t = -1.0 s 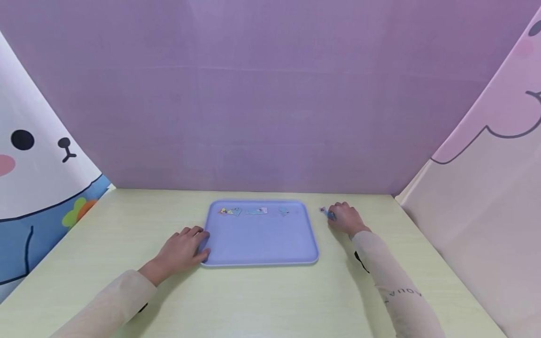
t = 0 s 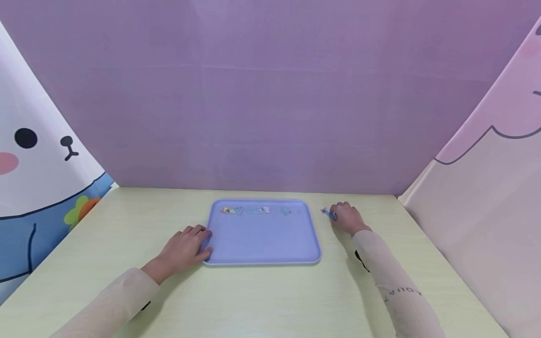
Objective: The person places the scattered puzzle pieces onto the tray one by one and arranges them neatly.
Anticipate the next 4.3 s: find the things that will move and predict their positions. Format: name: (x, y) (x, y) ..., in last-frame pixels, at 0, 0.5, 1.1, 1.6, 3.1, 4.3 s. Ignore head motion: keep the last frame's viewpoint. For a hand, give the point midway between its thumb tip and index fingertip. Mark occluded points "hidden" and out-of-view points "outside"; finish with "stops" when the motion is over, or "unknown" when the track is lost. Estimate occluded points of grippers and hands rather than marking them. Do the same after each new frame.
blue puzzle piece with red spot: (330, 214) (329, 214) (329, 214) (327, 213) (285, 221) (239, 227)
right hand: (331, 217) (332, 220) (332, 219) (329, 217) (287, 223) (242, 228)

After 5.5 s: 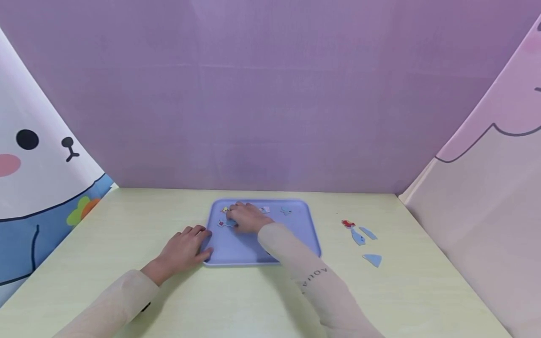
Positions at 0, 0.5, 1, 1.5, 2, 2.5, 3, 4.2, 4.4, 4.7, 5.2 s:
right hand: (229, 225) (227, 226) (232, 225) (245, 225) (260, 225) (278, 226) (295, 226) (339, 225) (343, 226) stops

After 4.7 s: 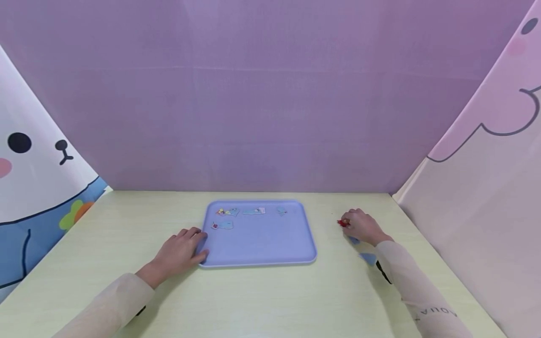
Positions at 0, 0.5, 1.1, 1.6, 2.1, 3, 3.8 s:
red crab puzzle piece: (343, 223) (343, 222) (343, 221) (344, 222) (343, 222) (328, 221) hidden
right hand: (342, 227) (342, 228) (341, 226) (341, 226) (342, 227) (326, 225) unknown

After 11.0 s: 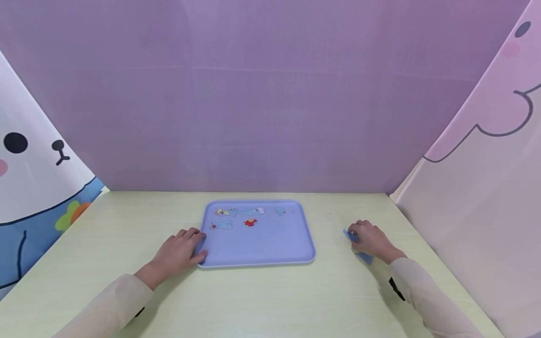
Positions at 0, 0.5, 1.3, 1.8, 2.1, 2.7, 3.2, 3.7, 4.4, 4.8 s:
tapered blue puzzle piece with dark dot: (351, 236) (351, 236) (337, 231) (324, 228) (317, 228) (295, 227) (285, 226) (286, 225) (284, 225) (280, 223)
right hand: (350, 239) (349, 239) (335, 235) (323, 232) (314, 230) (296, 229) (285, 226) (284, 229) (282, 228) (277, 226)

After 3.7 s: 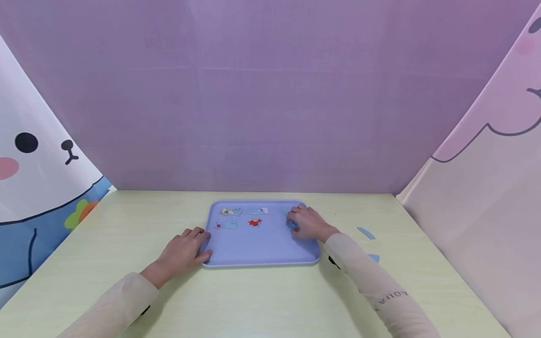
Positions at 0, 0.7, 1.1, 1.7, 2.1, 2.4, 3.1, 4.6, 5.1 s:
right hand: (289, 229) (287, 228) (282, 226) (281, 226) (285, 225) (293, 224) (320, 226) (363, 232) (364, 233)

